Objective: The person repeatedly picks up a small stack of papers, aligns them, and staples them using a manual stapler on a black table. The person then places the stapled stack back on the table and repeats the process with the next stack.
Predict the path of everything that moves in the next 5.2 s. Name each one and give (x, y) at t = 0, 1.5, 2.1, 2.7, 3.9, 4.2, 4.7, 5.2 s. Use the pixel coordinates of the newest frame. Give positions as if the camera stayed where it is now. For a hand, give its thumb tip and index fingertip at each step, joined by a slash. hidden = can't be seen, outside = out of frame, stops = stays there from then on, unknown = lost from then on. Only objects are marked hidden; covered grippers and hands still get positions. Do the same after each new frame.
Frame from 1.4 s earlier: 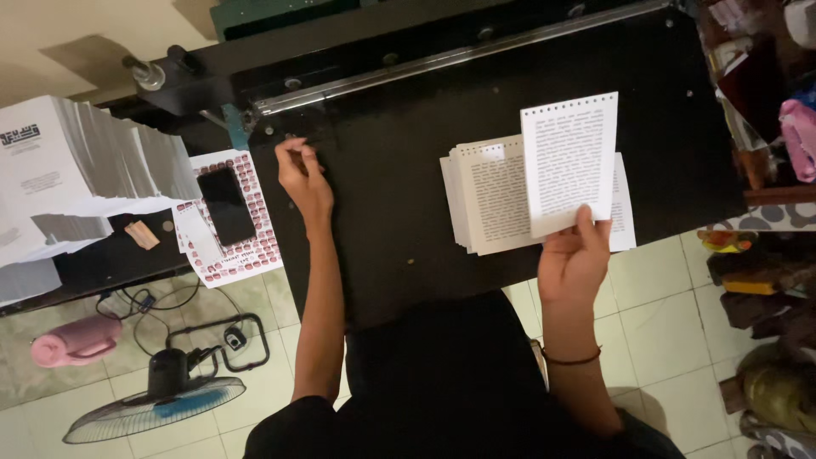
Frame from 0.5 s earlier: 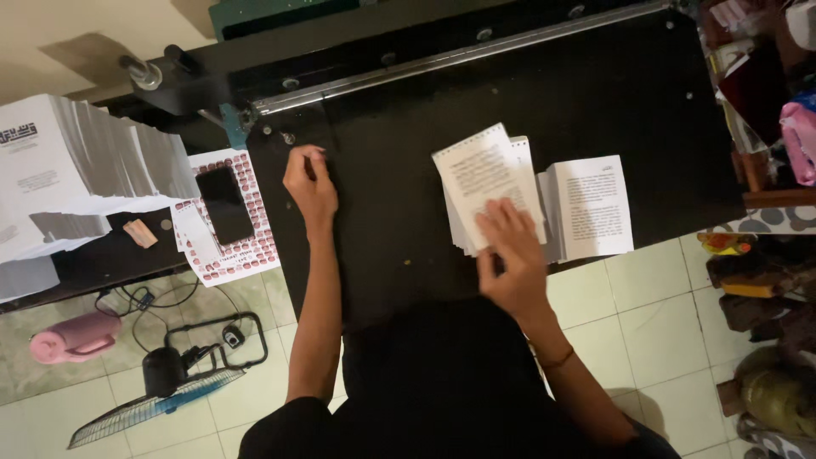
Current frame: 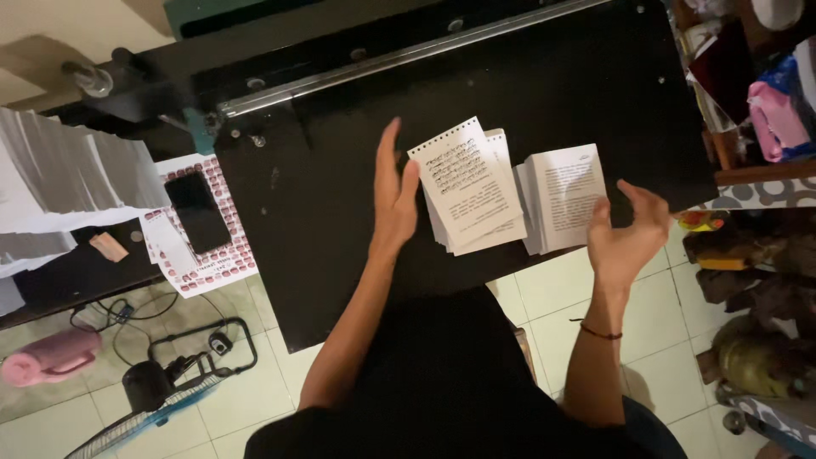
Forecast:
small stack of printed pages: (570, 196) (601, 186) (343, 251) (364, 239) (325, 117) stops
left hand: (412, 166)/(398, 130) (496, 258)/(483, 198) (360, 252)/(353, 244) (367, 244)/(357, 244) (333, 166)/(332, 160) (334, 168)/(333, 164) (327, 170)/(323, 166) (330, 169)/(324, 169)
right hand: (603, 210)/(619, 192) (616, 241)/(605, 285) (362, 248)/(360, 241) (376, 239)/(379, 237) (350, 132)/(360, 110) (358, 155)/(368, 120) stops

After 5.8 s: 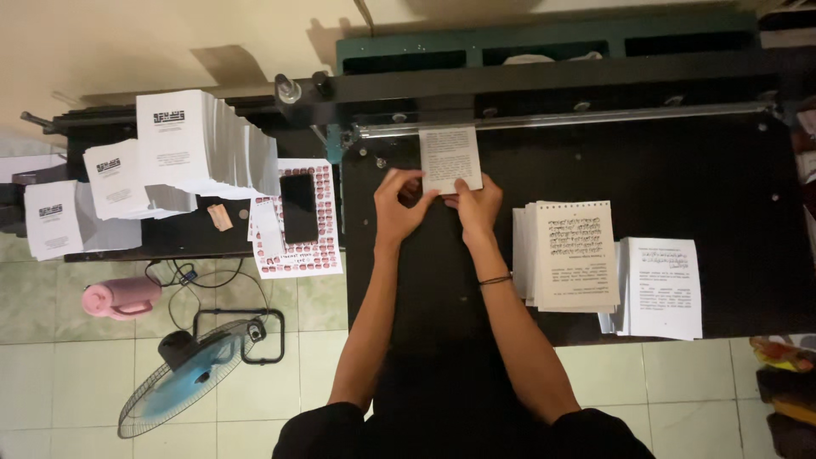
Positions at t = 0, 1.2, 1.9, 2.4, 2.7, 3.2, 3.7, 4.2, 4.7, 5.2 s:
small stack of printed pages: (450, 156) (533, 228) (595, 241) (583, 253) stops
small stack of printed pages: (663, 288) (663, 288) (663, 288) (663, 288) (663, 288) (665, 279) (735, 287) (482, 276) (464, 274) (453, 186)
left hand: (441, 195)/(427, 181) (396, 177)/(406, 179) (488, 216)/(490, 189) (560, 233)/(556, 198) (504, 216)/(498, 197) (490, 216)/(483, 204) (497, 229)/(494, 218) (476, 286)/(471, 289) (451, 280)/(447, 278) (451, 204)/(437, 196)
right hand: (461, 184)/(471, 173) (533, 271)/(556, 256) (621, 282)/(645, 257) (644, 270)/(660, 252) (636, 296)/(656, 290) (636, 290)/(652, 287) (741, 307)/(754, 296) (508, 312)/(532, 299) (464, 277)/(462, 274) (468, 216)/(485, 198)

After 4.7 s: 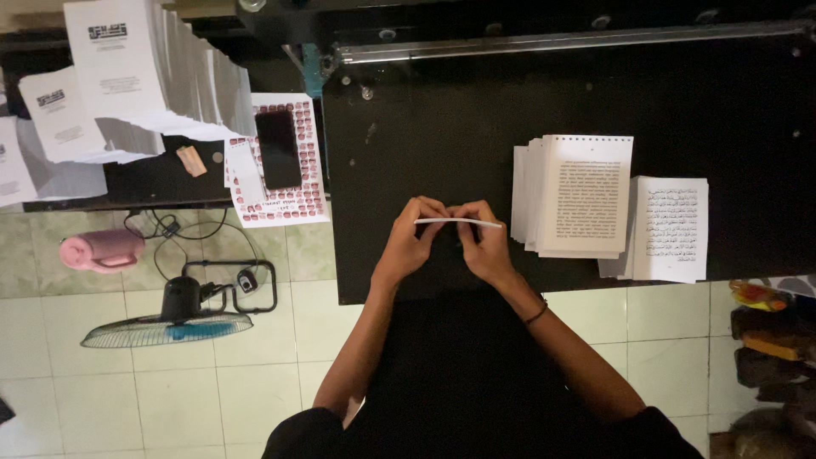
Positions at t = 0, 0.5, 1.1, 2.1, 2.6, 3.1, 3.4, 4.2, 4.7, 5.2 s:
small stack of printed pages: (459, 222) (447, 125) (443, 85) (444, 86) (445, 87) (460, 162) (504, 184) (686, 225) (598, 189) (587, 192)
left hand: (446, 229)/(442, 227) (446, 145)/(430, 136) (435, 140)/(436, 132) (434, 139)/(432, 137) (432, 144)/(431, 136) (457, 176)/(439, 162) (496, 201)/(487, 170) (503, 233)/(534, 180) (570, 214)/(535, 161) (516, 187)/(500, 163)
right hand: (459, 226)/(457, 223) (465, 158)/(484, 137) (459, 110)/(477, 90) (464, 131)/(485, 94) (458, 124)/(473, 106) (473, 208)/(477, 201) (507, 224)/(514, 193) (658, 274)/(685, 265) (640, 204)/(660, 180) (662, 237)/(671, 231)

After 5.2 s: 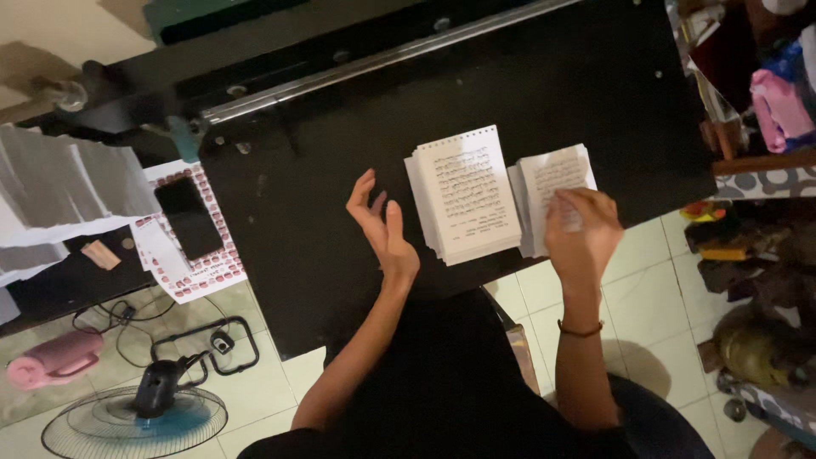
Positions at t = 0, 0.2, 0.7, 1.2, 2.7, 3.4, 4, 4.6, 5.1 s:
small stack of printed pages: (560, 195) (560, 195) (559, 191) (567, 191) (340, 165) (313, 119) (315, 121) (314, 121) (326, 171)
left hand: (393, 207)/(373, 187) (396, 209)/(376, 192) (393, 208)/(376, 194) (387, 208)/(369, 193) (347, 191)/(333, 182) (316, 169)/(315, 167) (318, 173)/(317, 171) (322, 175)/(317, 172) (304, 191)/(284, 178)
right hand: (553, 208)/(557, 201) (536, 207)/(551, 199) (536, 207)/(553, 200) (544, 220)/(605, 172) (367, 196)/(380, 171) (339, 139)/(350, 114) (351, 161)/(357, 119) (347, 159)/(356, 121) (362, 212)/(367, 192)

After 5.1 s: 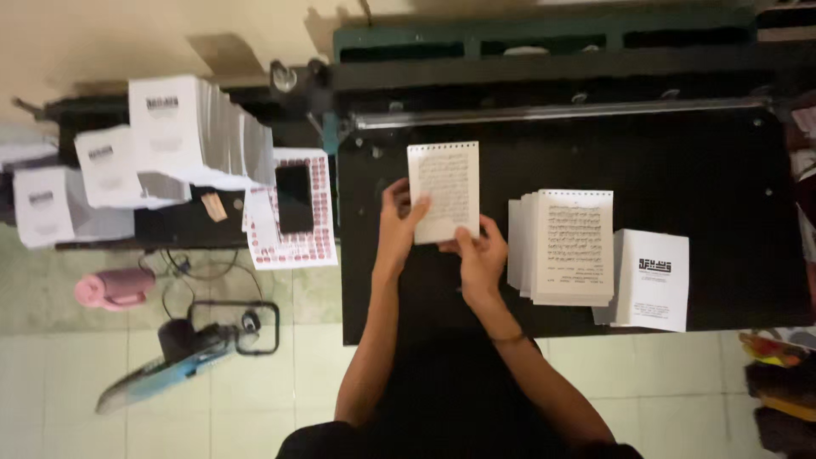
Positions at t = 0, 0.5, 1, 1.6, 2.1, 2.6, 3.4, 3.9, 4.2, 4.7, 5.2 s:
small stack of printed pages: (445, 193) (477, 240) (502, 245) (756, 257) (678, 229) (675, 234) (684, 244) (665, 238) (675, 239) (669, 236) (656, 233)
left hand: (432, 202)/(409, 188) (465, 252)/(461, 241) (484, 259)/(477, 249) (462, 235)/(464, 236) stops
right hand: (462, 237)/(471, 221) (493, 286)/(500, 280) (507, 292)/(514, 259) (731, 302)/(776, 280) (706, 274)/(699, 247) (681, 284)/(713, 260) (697, 293)/(725, 273) (687, 295)/(701, 263) (697, 294)/(711, 263) (691, 290)/(707, 260) (683, 285)/(688, 254)

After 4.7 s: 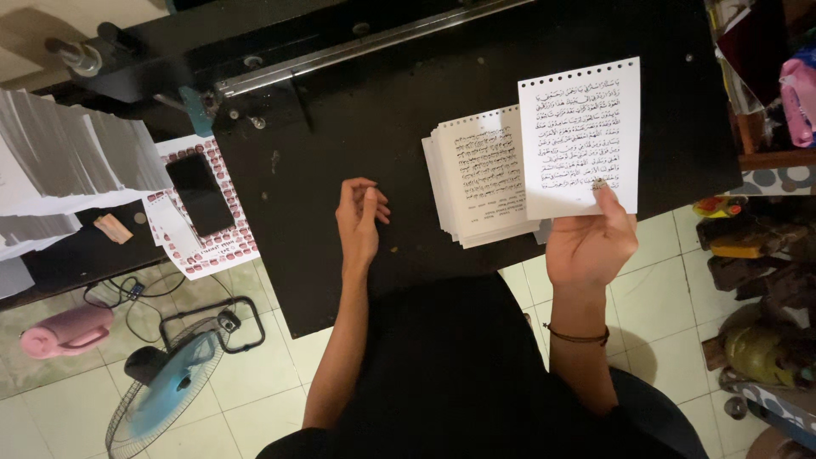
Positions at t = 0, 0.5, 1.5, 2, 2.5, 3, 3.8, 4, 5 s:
small stack of printed pages: (580, 140) (567, 140) (574, 142) (575, 143) (573, 143) (582, 138) (484, 172) (490, 176) (490, 176)
left hand: (370, 195)/(374, 194) (370, 195)/(376, 192) (370, 195)/(377, 194) (371, 195)/(377, 194) (372, 196)/(378, 193) (373, 196)/(378, 193) (435, 151)/(421, 113) (423, 149)/(428, 124) (385, 151)/(383, 141)
right hand: (608, 196)/(622, 156) (598, 193)/(602, 156) (604, 199)/(611, 162) (605, 199)/(612, 160) (603, 200)/(610, 164) (619, 195)/(623, 158) (511, 199)/(528, 155) (576, 192)/(587, 175) (572, 198)/(577, 193)

